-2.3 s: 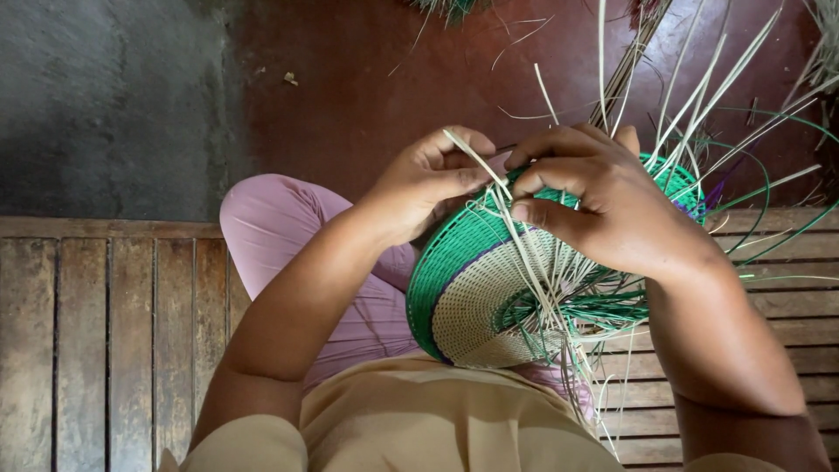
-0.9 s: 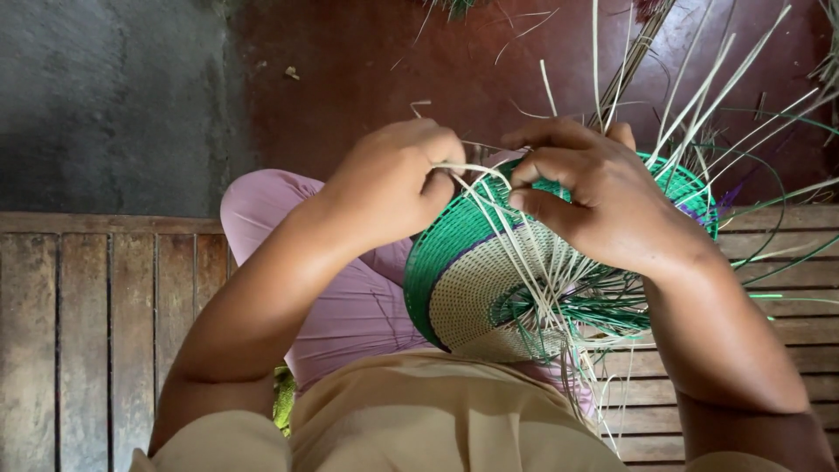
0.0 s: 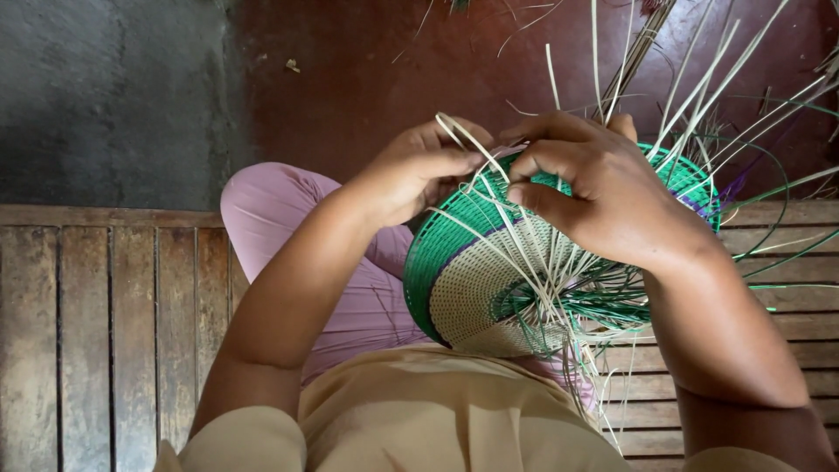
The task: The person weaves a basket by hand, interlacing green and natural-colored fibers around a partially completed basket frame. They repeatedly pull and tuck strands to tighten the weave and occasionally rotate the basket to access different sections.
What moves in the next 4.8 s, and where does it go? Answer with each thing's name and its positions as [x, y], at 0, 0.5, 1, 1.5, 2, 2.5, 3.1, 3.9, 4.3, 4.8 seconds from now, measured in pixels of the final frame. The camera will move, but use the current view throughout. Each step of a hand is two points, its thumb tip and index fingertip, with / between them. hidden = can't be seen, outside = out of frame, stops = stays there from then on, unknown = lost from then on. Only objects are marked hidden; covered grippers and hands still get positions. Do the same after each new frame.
left hand: [480, 165]/[488, 145] [480, 169]/[481, 154] [476, 164]/[489, 155] [474, 176]/[473, 161] [474, 180]/[481, 158] [475, 179]/[484, 161] [470, 180]/[487, 155] [457, 189]/[470, 137] [474, 194]/[467, 186] [485, 194]/[487, 194]

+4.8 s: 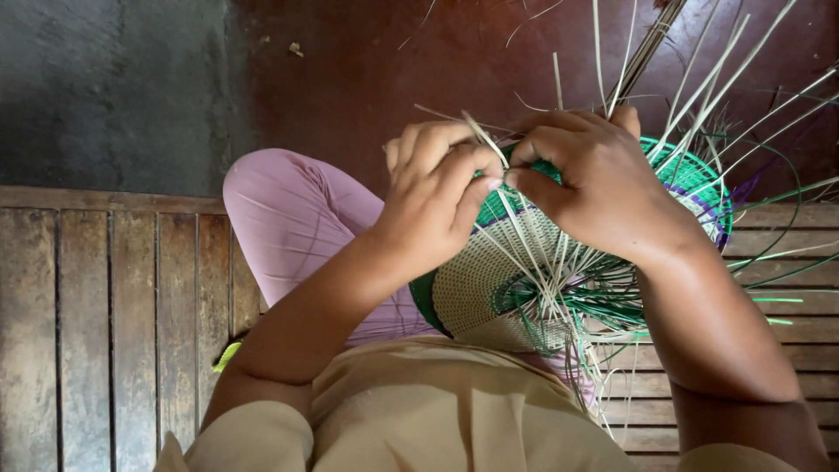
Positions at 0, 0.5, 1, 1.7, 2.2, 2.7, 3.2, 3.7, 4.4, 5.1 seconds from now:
green and natural woven basket: [557, 248] [554, 248] [554, 248] [550, 248] [545, 243] [550, 234] stops
left hand: [491, 178]/[493, 178] [464, 212]/[456, 122] [489, 180]/[490, 181] [463, 158]/[477, 163] [489, 154]/[486, 152] [499, 171]/[494, 153] [494, 150]/[502, 144] [481, 157]/[492, 151] [484, 161]/[491, 157] [495, 168]/[493, 156]
right hand: [513, 173]/[521, 176] [505, 175]/[513, 177] [513, 178]/[512, 173] [501, 192]/[520, 162] [496, 165]/[491, 150] [506, 143]/[511, 138] [513, 121]/[518, 113] [504, 139]/[506, 128] [516, 274]/[516, 266] [536, 182]/[538, 165]

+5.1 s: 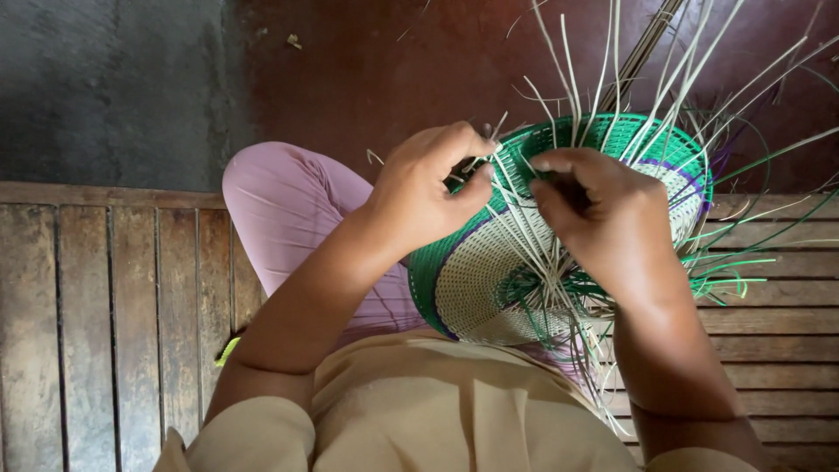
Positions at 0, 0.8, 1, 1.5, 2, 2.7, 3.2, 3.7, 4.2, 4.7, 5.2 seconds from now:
green and natural woven basket: [553, 233] [555, 234] [554, 234] [553, 233] [551, 235] [549, 237] [547, 236] [542, 233] [544, 226] [486, 125] [479, 83]
left hand: [495, 164]/[493, 153] [496, 162]/[496, 151] [498, 165]/[499, 152] [499, 162]/[497, 153] [486, 168]/[486, 160] [489, 153]/[462, 166] [468, 139]/[442, 156] [464, 134]/[444, 150] [472, 144]/[461, 136] [358, 64]/[348, 33] outside
right hand: [537, 179]/[538, 161] [506, 185]/[510, 176] [505, 187]/[514, 175] [505, 185]/[518, 177] [514, 165]/[517, 167] [480, 83]/[494, 59] [503, 137]/[484, 138] [490, 143]/[482, 142] [502, 131]/[488, 106] [651, 177]/[688, 151] [675, 90]/[641, 89]

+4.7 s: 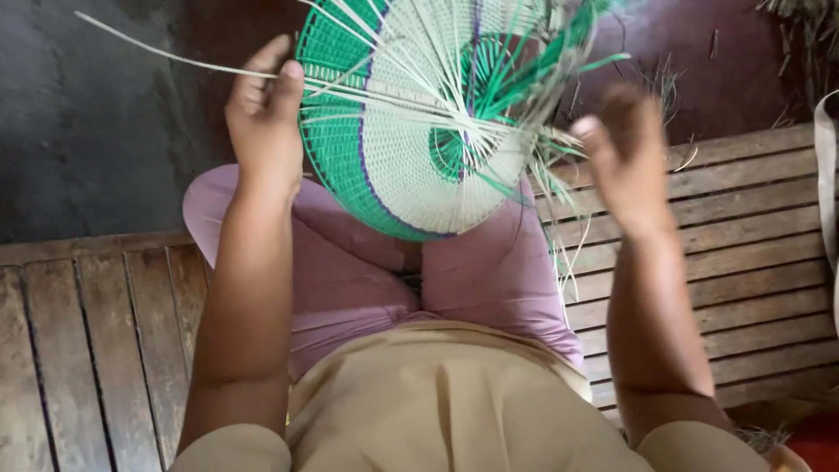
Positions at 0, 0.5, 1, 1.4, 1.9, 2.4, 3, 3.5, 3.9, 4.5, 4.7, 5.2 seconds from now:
green and natural woven basket: [426, 105] [409, 66] [345, 92] [343, 145] [351, 171] [351, 187] [352, 189] [355, 197] [348, 192] stops
left hand: [294, 66]/[282, 40] outside/[245, 1] [242, 125]/[221, 109] [208, 169]/[196, 166] [142, 253]/[147, 258] [402, 213]/[399, 209] [406, 211]/[409, 210] [404, 219]/[412, 217] [405, 208]/[401, 213] [417, 219]/[411, 219] [419, 217]/[414, 218] [409, 201]/[405, 203]
right hand: [582, 124]/[609, 95] [569, 34]/[559, 48] [427, 141]/[441, 68] [426, 189]/[428, 169] [439, 206]/[440, 191] [438, 233]/[444, 208] [527, 198]/[529, 206] [440, 167]/[436, 170] [410, 192]/[410, 191] [415, 246]/[415, 239] [401, 229]/[399, 221] [418, 230]/[426, 218]

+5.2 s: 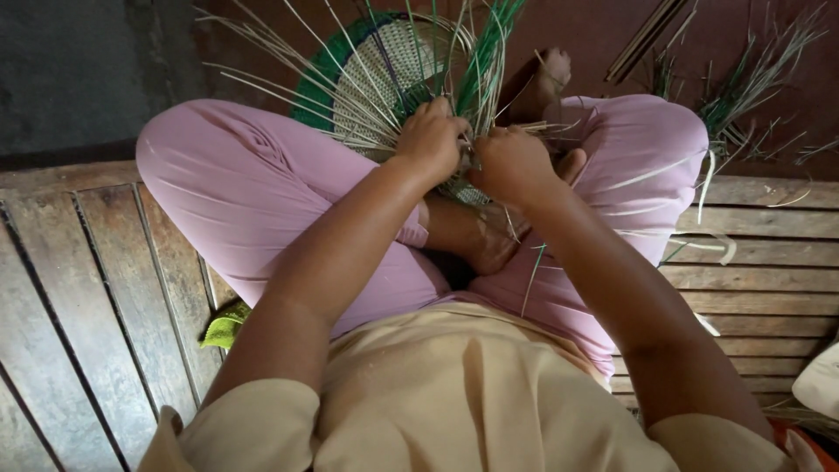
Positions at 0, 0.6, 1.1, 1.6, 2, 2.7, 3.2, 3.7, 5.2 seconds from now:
left hand: [469, 129]/[463, 130] [458, 126]/[458, 141] [469, 130]/[461, 135] [464, 137]/[463, 136] [467, 134]/[459, 141] [474, 150]/[466, 143] [478, 144]/[465, 148] [474, 151]/[466, 148] [480, 145]/[471, 145]
right hand: [471, 171]/[483, 155] [484, 96]/[482, 106] [474, 125]/[487, 123] [480, 118]/[489, 124] [472, 122]/[484, 115] [465, 198]/[478, 199] [622, 41]/[596, 36] [469, 227]/[468, 201] [531, 167]/[528, 167]

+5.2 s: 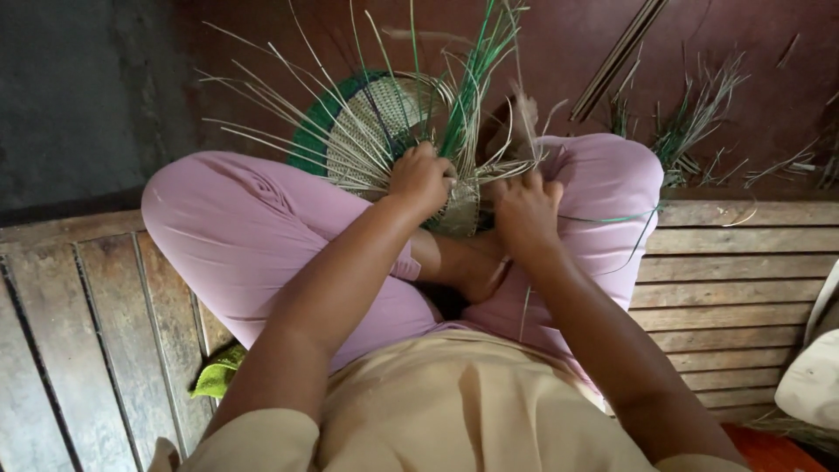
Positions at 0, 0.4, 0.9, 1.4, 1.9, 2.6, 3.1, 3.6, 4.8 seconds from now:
right hand: [503, 198]/[501, 197] [487, 193]/[496, 182] [461, 186]/[462, 171] [463, 134]/[473, 114] [457, 163]/[481, 176] [456, 157]/[455, 146] [443, 169]/[458, 160] [465, 125]/[472, 129] [475, 162]/[484, 167]

